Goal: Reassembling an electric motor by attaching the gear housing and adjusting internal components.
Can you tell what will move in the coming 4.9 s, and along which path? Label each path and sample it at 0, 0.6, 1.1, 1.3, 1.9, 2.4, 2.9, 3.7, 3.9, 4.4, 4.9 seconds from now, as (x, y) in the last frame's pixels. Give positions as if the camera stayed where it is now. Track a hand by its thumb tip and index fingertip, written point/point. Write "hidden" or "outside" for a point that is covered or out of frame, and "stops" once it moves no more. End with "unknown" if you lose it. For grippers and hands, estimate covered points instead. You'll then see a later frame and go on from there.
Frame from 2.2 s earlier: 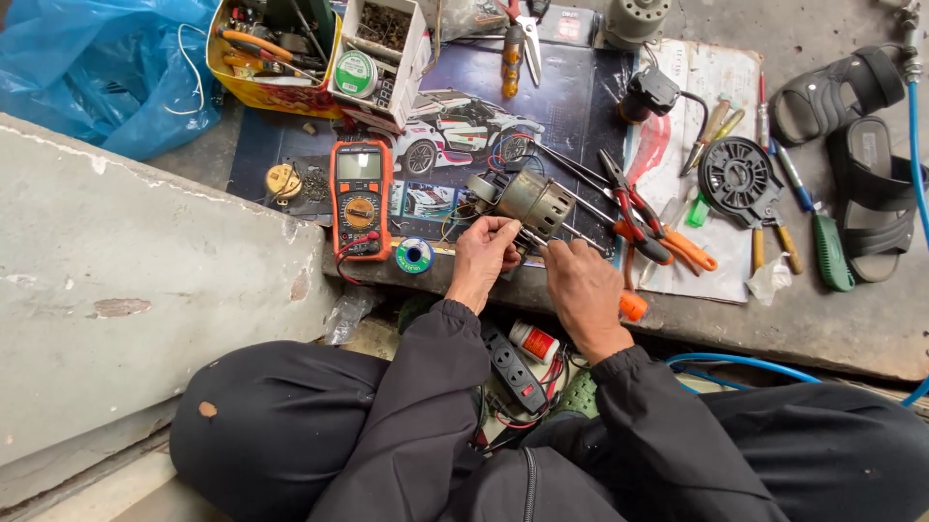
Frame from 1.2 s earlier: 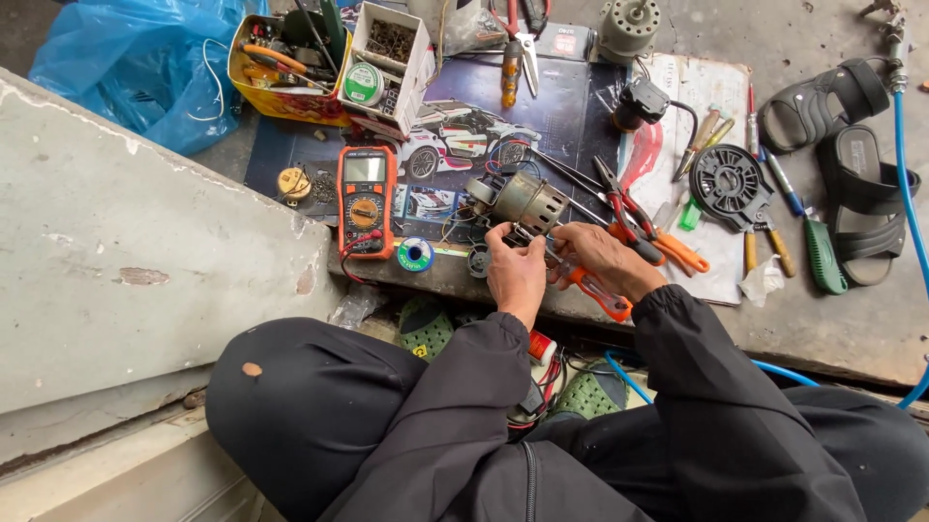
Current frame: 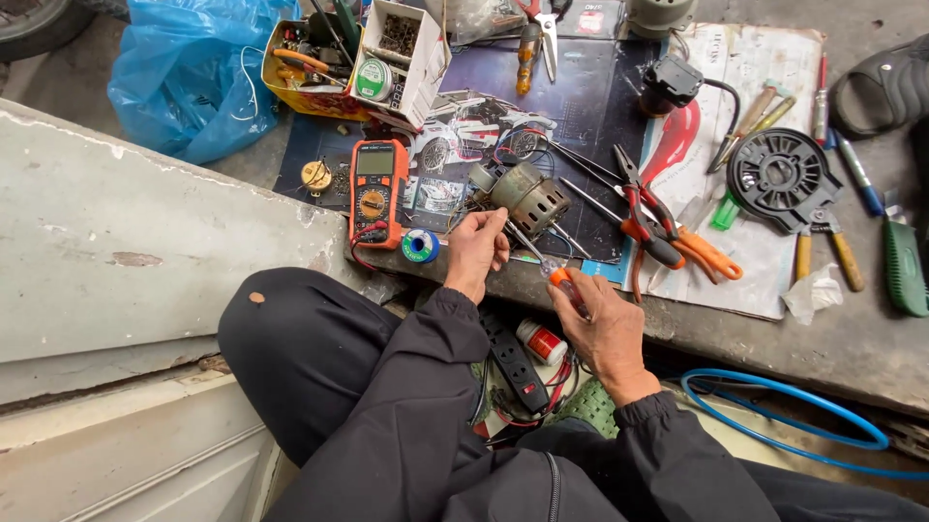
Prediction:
electric motor with gear housing: (525, 200) (527, 203) (523, 198) (523, 198) (523, 198) (523, 198) (523, 198) (523, 198) (523, 189) (514, 195) (508, 178)
orange-handled screwdriver: (559, 278) (566, 295) (585, 297) (598, 316) (621, 314) (562, 292) (670, 299) (721, 230) (749, 248) stops
red and black long-nose pliers: (639, 196) (639, 196) (639, 196) (629, 182) (688, 146) (297, 177) (528, 328) (663, 166) stops
orange-handled knife: (700, 246) (700, 246) (700, 246) (700, 246) (700, 246) (700, 246) (700, 246) (700, 246) (646, 228) (712, 200) (719, 234)
left hand: (503, 212)/(501, 221) (504, 219)/(501, 225) (606, 193)/(591, 217) (665, 203)/(626, 209) (690, 173)/(666, 177) (295, 215)/(314, 172) (549, 335)/(540, 315) (549, 207)/(574, 150) (513, 260)/(566, 192) (510, 247)/(548, 184) (528, 223)/(501, 143)
right hand: (551, 290)/(563, 270) (575, 266)/(559, 287) (603, 259)/(582, 287) (597, 270)/(587, 294) (581, 280)/(572, 300) (579, 267)/(562, 290) (687, 271)/(669, 284) (710, 246)/(719, 207) (667, 237)/(662, 227) (710, 243)/(717, 226) (653, 229)/(650, 216)

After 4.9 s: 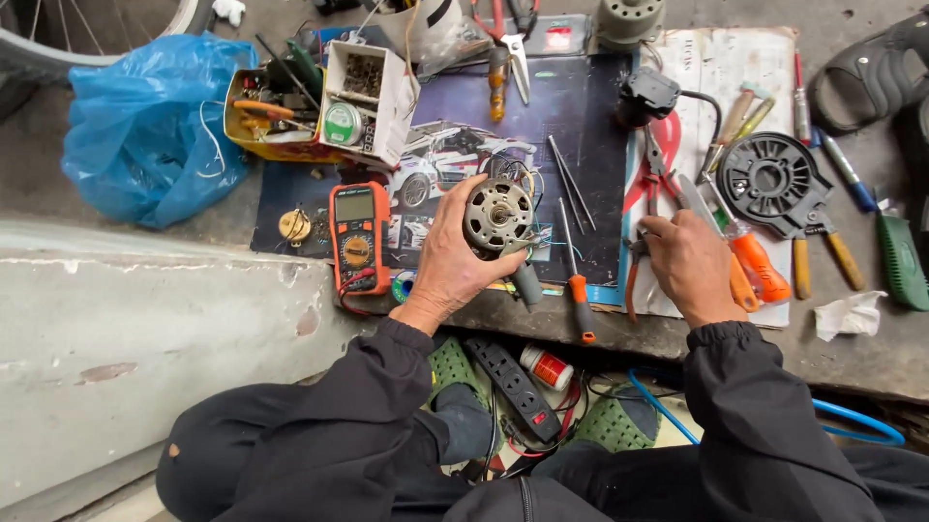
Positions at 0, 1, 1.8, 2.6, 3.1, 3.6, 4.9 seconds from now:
electric motor with gear housing: (498, 216) (472, 213) (485, 218) (492, 224) (501, 220) (505, 223) (456, 207)
left hand: (524, 258)/(485, 175) (514, 246)/(460, 174) (526, 256)/(474, 184) (525, 253)/(483, 186) (532, 252)/(490, 184) (527, 251)/(492, 186) (507, 223)/(443, 174)
right hand: (649, 238)/(644, 223) (527, 233)/(529, 218) (534, 238)/(542, 233) (515, 245)/(527, 246) (517, 242)/(531, 239) (516, 244)/(524, 242) (592, 211)/(597, 196)

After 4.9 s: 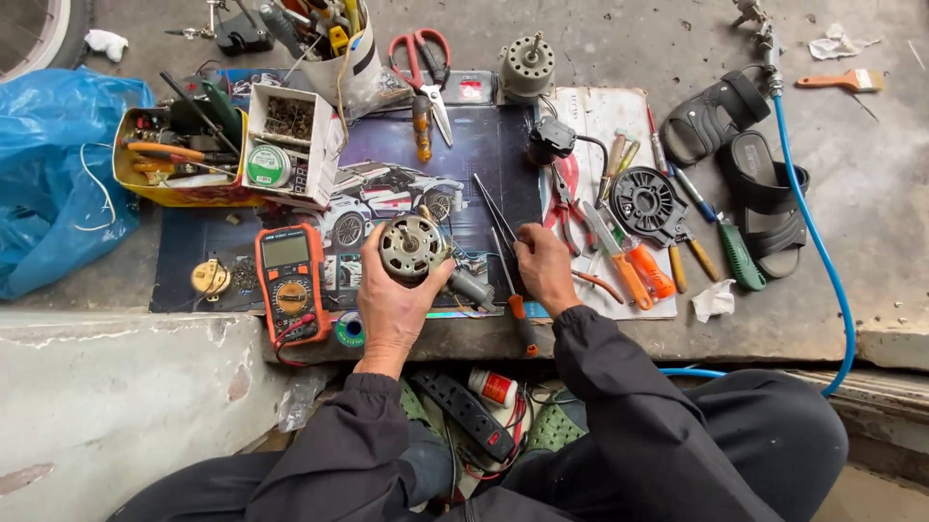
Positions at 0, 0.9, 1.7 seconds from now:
left hand: (457, 259)/(386, 218) (469, 271)/(400, 211) (472, 274)/(414, 211)
right hand: (514, 245)/(516, 232) (565, 283)/(586, 262) (567, 229)/(581, 218)

